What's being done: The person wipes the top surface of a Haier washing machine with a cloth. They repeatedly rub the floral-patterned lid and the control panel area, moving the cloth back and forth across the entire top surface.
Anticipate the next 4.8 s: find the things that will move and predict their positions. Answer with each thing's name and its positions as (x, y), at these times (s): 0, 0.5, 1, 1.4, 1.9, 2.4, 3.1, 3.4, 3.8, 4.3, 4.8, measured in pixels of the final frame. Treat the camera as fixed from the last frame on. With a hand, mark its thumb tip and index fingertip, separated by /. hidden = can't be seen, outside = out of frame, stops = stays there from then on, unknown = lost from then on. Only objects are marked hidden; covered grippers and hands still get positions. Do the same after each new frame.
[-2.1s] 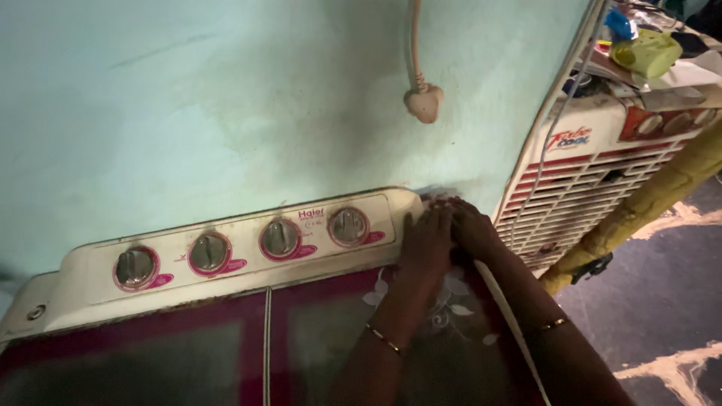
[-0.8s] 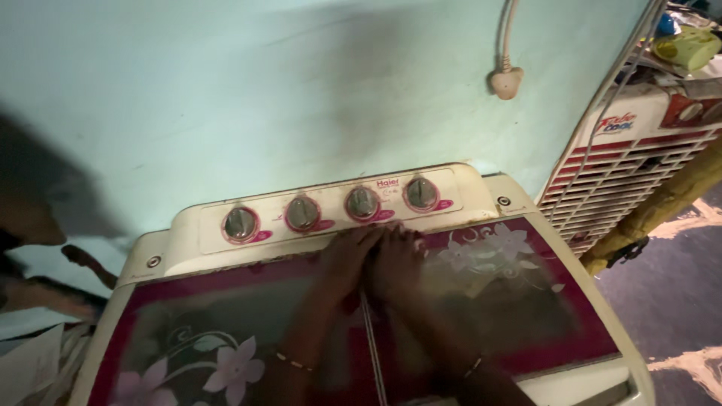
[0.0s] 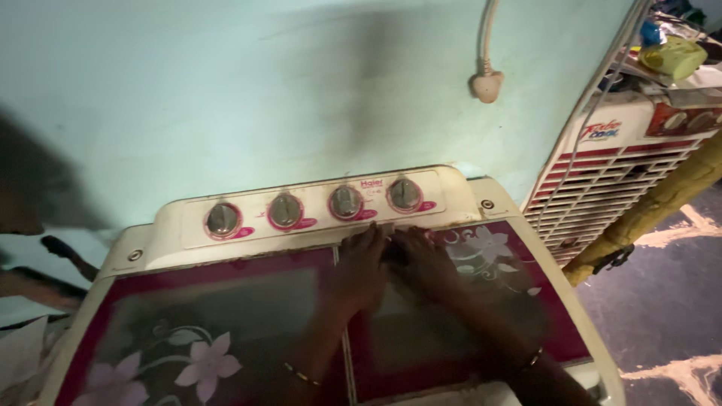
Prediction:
small pink and maroon cloth: (391, 246) (451, 233) (484, 236) (500, 254) (518, 303) (500, 296) (394, 250) (379, 262) (374, 303) (422, 333) (461, 286)
left hand: (386, 268)/(381, 230) (451, 256)/(443, 217) (477, 254)/(474, 224) (495, 278)/(498, 235) (511, 336)/(510, 292) (490, 330)/(494, 289) (388, 270)/(385, 240) (374, 293)/(369, 259) (371, 343)/(361, 301) (424, 386)/(412, 338) (464, 328)/(449, 286)
right hand: (390, 267)/(394, 235) (453, 252)/(453, 222) (484, 260)/(481, 249) (503, 285)/(497, 264) (524, 328)/(523, 293) (495, 321)/(496, 301) (393, 263)/(396, 250) (380, 286)/(378, 268) (373, 330)/(370, 295) (424, 370)/(421, 324) (460, 320)/(460, 279)

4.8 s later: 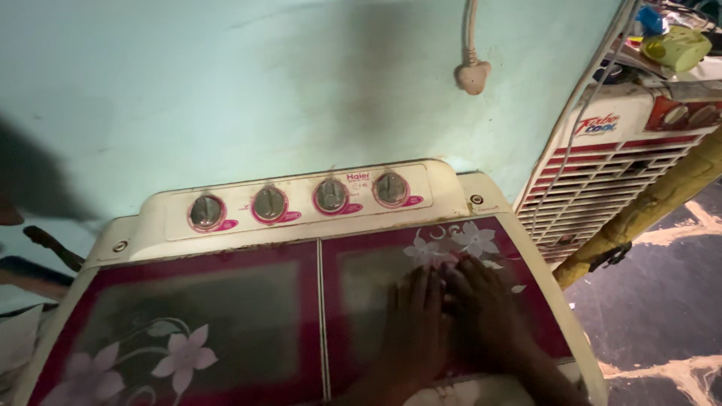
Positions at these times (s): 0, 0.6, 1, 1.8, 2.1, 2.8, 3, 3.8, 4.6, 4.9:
small pink and maroon cloth: (447, 279) (473, 231) (504, 255) (467, 333) (422, 329) (337, 274) (338, 252) (244, 250) (149, 269) (126, 277)
left hand: (448, 320)/(435, 278) (474, 256)/(464, 227) (503, 284)/(495, 247) (454, 377)/(458, 323) (402, 372)/(411, 324) (331, 305)/(331, 266) (330, 276)/(330, 246) (234, 271)/(242, 243) (129, 293)/(139, 259) (101, 301)/(113, 269)
right hand: (446, 312)/(446, 272) (477, 256)/(473, 239) (505, 278)/(503, 256) (466, 353)/(484, 320) (417, 356)/(433, 314) (333, 297)/(338, 266) (332, 278)/(330, 256) (232, 272)/(252, 241) (136, 301)/(147, 266) (123, 305)/(135, 269)

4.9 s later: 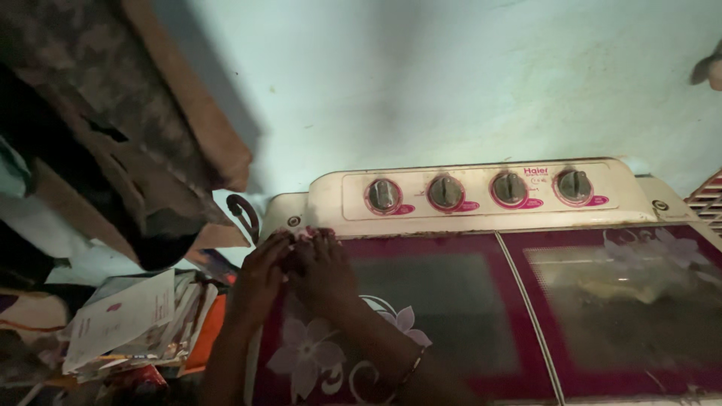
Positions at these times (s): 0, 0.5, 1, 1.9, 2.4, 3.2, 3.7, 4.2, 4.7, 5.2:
small pink and maroon cloth: (294, 247) (285, 279) (279, 323) (357, 279) (437, 258) (421, 316) (332, 331) (294, 355) (350, 370) (437, 364)
left hand: (274, 267)/(286, 238) (263, 298)/(279, 267) (253, 337)/(270, 319) (341, 292)/(350, 269) (430, 270)/(429, 244) (397, 337)/(413, 314) (314, 342)/(327, 328) (272, 373)/(288, 363) (346, 388)/(347, 379) (443, 384)/(437, 362)
right hand: (290, 273)/(300, 240) (283, 313)/(296, 273) (282, 371)/(286, 324) (372, 310)/(363, 271) (441, 280)/(444, 249) (425, 359)/(431, 316) (349, 384)/(339, 341) outside/(302, 365) (368, 404)/(363, 374) (451, 404)/(449, 360)

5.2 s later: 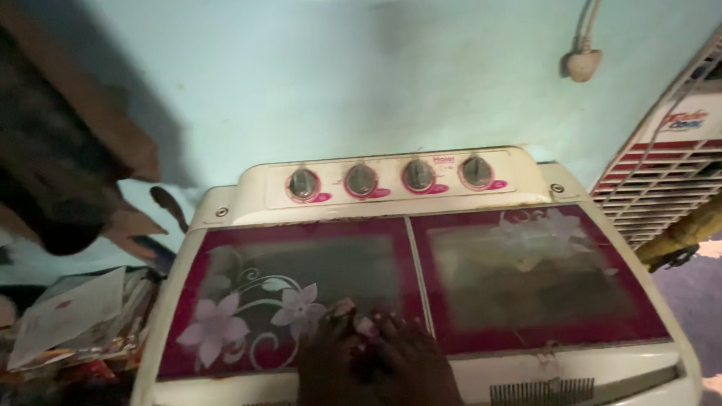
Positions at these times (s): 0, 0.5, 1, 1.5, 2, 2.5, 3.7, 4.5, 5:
small pink and maroon cloth: (363, 335) (447, 320) (527, 316) (598, 313) (622, 280) (588, 232) (483, 221) (419, 227) (432, 266)
left hand: (365, 351)/(360, 332) (458, 341)/(444, 304) (526, 352)/(515, 313) (604, 344)/(590, 305) (625, 329)/(614, 273) (585, 263)/(580, 223) (480, 243)/(484, 208) (412, 246)/(418, 222) (426, 288)/(431, 252)
right hand: (378, 371)/(376, 332) (448, 348)/(452, 318) (526, 342)/(525, 321) (596, 345)/(605, 314) (619, 301)/(619, 273) (583, 259)/(582, 238) (476, 242)/(493, 210) (415, 245)/(433, 216) (428, 293)/(441, 259)

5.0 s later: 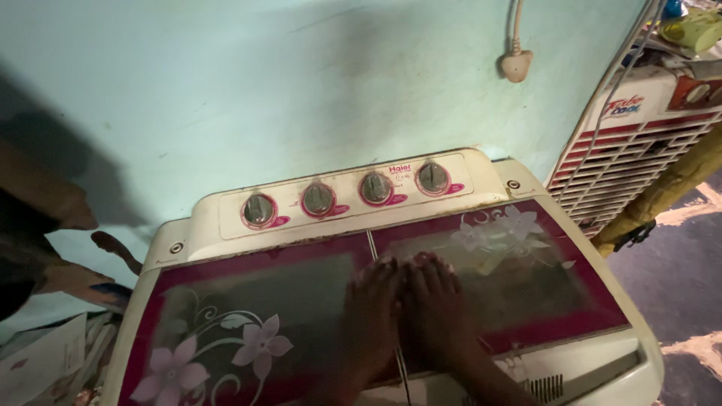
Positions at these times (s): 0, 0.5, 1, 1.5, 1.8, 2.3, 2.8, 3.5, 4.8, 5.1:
small pink and maroon cloth: (403, 274) (424, 318) (447, 340) (441, 301) (435, 271) (429, 239) (458, 215) (516, 211) (535, 299) (496, 309)
left hand: (398, 298)/(400, 261) (424, 342)/(414, 308) (444, 365)/(434, 337) (436, 334)/(432, 298) (429, 308)/(425, 270) (428, 264)/(418, 230) (458, 238)/(450, 210) (517, 232)/(510, 200) (514, 338)/(528, 293) (486, 356)/(485, 305)
right hand: (403, 302)/(412, 265) (423, 350)/(433, 308) (465, 370)/(462, 341) (446, 331)/(447, 294) (438, 300)/(435, 263) (433, 255)/(428, 228) (462, 235)/(456, 217) (525, 227)/(517, 207) (540, 331)/(545, 295) (493, 344)/(506, 301)

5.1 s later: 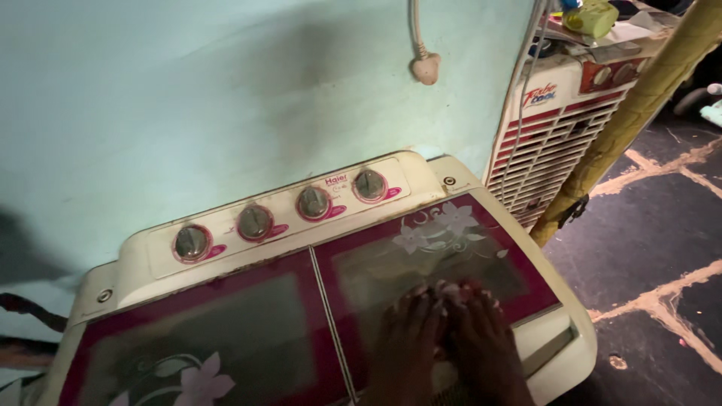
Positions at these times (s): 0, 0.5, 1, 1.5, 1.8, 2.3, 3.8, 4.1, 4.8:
small pink and maroon cloth: (444, 304) (385, 331) (398, 349) (452, 335) (504, 319) (510, 291) (397, 223) (358, 237) (290, 255)
left hand: (441, 353)/(434, 302) (386, 375)/(373, 340) (402, 371)/(391, 348) (452, 366)/(444, 345) (507, 359)/(495, 326) (505, 329)/(496, 283) (393, 251)/(390, 218) (352, 264)/(352, 227) (291, 283)/(286, 248)
right hand: (447, 340)/(453, 295) (392, 372)/(394, 331) (419, 379)/(404, 354) (479, 372)/(460, 341) (528, 355)/(512, 329) (513, 312)/(505, 285) (394, 240)/(400, 216) (358, 249)/(364, 228) (287, 280)/(290, 250)

